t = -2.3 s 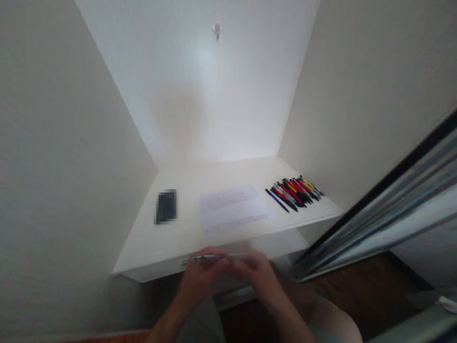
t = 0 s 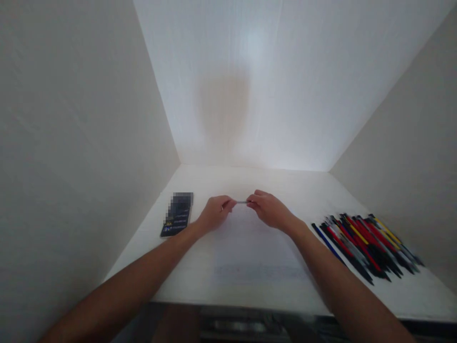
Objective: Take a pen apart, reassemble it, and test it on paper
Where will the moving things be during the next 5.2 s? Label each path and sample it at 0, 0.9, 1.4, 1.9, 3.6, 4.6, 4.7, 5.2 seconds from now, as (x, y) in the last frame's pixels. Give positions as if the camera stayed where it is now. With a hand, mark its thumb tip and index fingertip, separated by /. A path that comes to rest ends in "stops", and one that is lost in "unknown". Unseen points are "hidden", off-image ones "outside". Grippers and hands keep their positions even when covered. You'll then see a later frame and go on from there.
clear upper pen barrel with clip: (246, 202) (245, 205) (253, 208) (264, 201) (279, 198) (273, 202) stops
thin black ink refill: hidden hidden (242, 209) (245, 202) (237, 201) (276, 189) (279, 189) (310, 234)
left hand: (235, 202)/(233, 211) (234, 200)/(232, 208) (238, 206)/(235, 215) (230, 203)/(235, 201) (226, 198)/(227, 200) (257, 257)/(262, 223) (254, 262)/(263, 225) (249, 267)/(258, 232)
right hand: (249, 204)/(248, 208) (248, 206)/(247, 212) (247, 210)/(249, 211) (259, 203)/(256, 203) (270, 197)/(269, 198) (266, 191)/(264, 193) (270, 191)/(269, 190) (295, 240)/(298, 240)

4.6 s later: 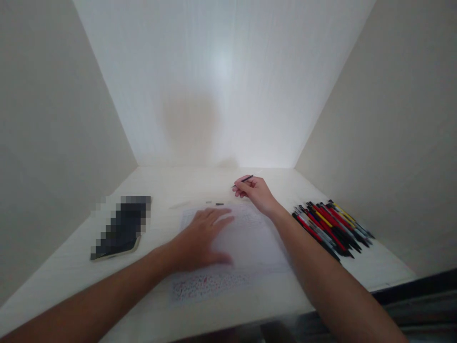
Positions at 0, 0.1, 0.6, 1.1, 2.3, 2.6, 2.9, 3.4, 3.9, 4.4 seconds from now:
thin black ink refill: (245, 180) (248, 179) (281, 223) (279, 227) stops
left hand: (229, 259)/(232, 218) (226, 266)/(234, 221) (220, 274)/(230, 230) stops
right hand: (234, 182)/(234, 186) (238, 182)/(238, 182) (268, 231)/(271, 232) stops

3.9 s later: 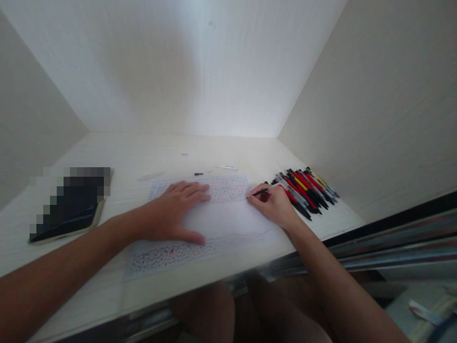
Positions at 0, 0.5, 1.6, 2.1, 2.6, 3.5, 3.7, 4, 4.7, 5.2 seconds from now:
translucent white pen grip section: (150, 175) (150, 175) (150, 175) (150, 175) (160, 173) (178, 169) (178, 171) (179, 170) (174, 166) (186, 174)
thin black ink refill: (260, 192) (260, 193) (200, 148) (202, 150) (205, 152) (200, 155) (202, 157) (201, 157) (191, 150) (199, 151)
small metal pen spring: (184, 154) (184, 154) (184, 154) (188, 157) (193, 160) (182, 167) (182, 168) hidden hidden hidden
left hand: (200, 242)/(210, 199) (200, 240)/(211, 198) (200, 240)/(210, 198) (195, 196)/(195, 190) (149, 176)/(154, 176) (176, 173)/(181, 171) (177, 173)/(182, 169) (180, 172)/(181, 168) (176, 171)/(179, 163) (186, 178)/(190, 176)
right hand: (250, 199)/(248, 199) (250, 199)/(249, 199) (198, 153)/(194, 155) (189, 152)/(185, 151) (193, 159)/(204, 160) (187, 164)/(200, 162) (186, 164)/(200, 161) (181, 164)/(200, 160) (191, 140)/(195, 149) (197, 141)/(199, 153)

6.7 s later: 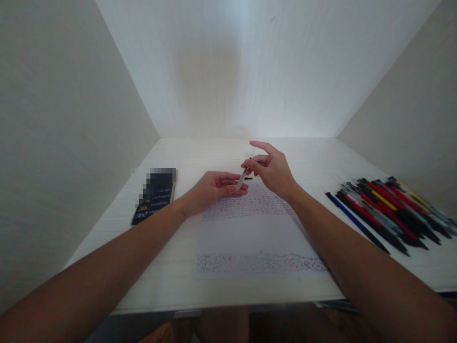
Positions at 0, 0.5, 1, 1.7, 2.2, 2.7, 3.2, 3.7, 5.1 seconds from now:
clear upper pen barrel with clip: hidden hidden hidden hidden hidden (271, 173) hidden hidden (260, 172)
translucent white pen grip section: (241, 179) (241, 182) (241, 181) (241, 182) (240, 183) (236, 176) (224, 169) (241, 167) hidden
thin black ink refill: (247, 167) (247, 168) (248, 167) (245, 171) (244, 172) (236, 162) (225, 159) (244, 158) (243, 158)
left hand: (241, 190)/(246, 181) (241, 192)/(247, 184) (242, 191)/(247, 184) (242, 192)/(248, 185) (242, 191)/(246, 183) (242, 189)/(242, 172) (232, 178)/(230, 174) (246, 177)/(245, 170) (244, 174)/(245, 173)
right hand: (243, 161)/(248, 143) (247, 158)/(249, 143) (248, 156)/(250, 143) (244, 163)/(243, 152) (242, 167)/(242, 152) (271, 148)/(269, 144) (268, 174)/(259, 173) (268, 173)/(257, 172) (262, 174)/(253, 177)

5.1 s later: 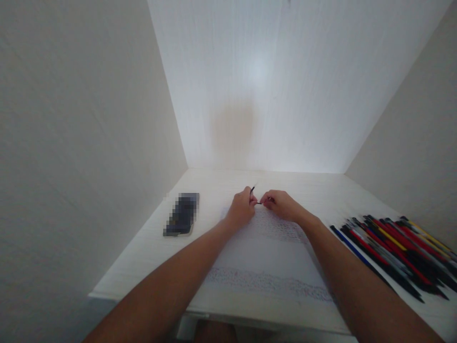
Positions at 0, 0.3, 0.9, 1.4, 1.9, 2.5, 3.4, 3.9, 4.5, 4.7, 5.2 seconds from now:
clear upper pen barrel with clip: (267, 201) (265, 198) (266, 194) (278, 202) (278, 202) (278, 201) (273, 189) (274, 194) (275, 194) (274, 193) (267, 189)
left hand: (253, 202)/(254, 200) (256, 201)/(255, 200) (259, 202)/(257, 199) (258, 200)/(254, 199) (257, 202)/(255, 201) (255, 203)/(256, 203) (255, 194)/(253, 199) (257, 199)/(255, 204) (250, 190)/(246, 188) stops
right hand: (269, 203)/(261, 205) (263, 201)/(259, 202) (262, 198)/(262, 193) (287, 191)/(285, 192) (282, 203)/(279, 205) (276, 203)/(272, 204) (276, 195)/(273, 193) (276, 197)/(271, 197) (269, 196)/(266, 194) (269, 194)/(267, 191) (269, 188)/(268, 193)

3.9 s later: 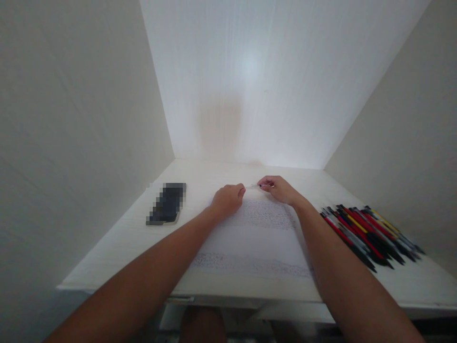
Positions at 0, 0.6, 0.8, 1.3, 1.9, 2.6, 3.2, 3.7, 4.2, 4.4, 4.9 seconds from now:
clear upper pen barrel with clip: (261, 185) (262, 184) (261, 183) (254, 178) (252, 181) (246, 184) (245, 186) (244, 184) (245, 185) (246, 184) (251, 184)
left hand: (245, 189)/(243, 194) (238, 180)/(235, 178) (237, 176)/(235, 178) (239, 178)/(237, 177) (237, 178)/(234, 174) (234, 175)/(235, 175) (238, 176)/(238, 176) stops
right hand: (262, 187)/(258, 187) (256, 186)/(254, 184) (256, 184)/(255, 181) (257, 178)/(256, 183) (252, 183)/(251, 186) (248, 185)/(250, 194) (246, 186)/(246, 197) (245, 186)/(247, 191) (246, 185)/(243, 188) (247, 186)/(245, 188) (254, 175)/(249, 187)

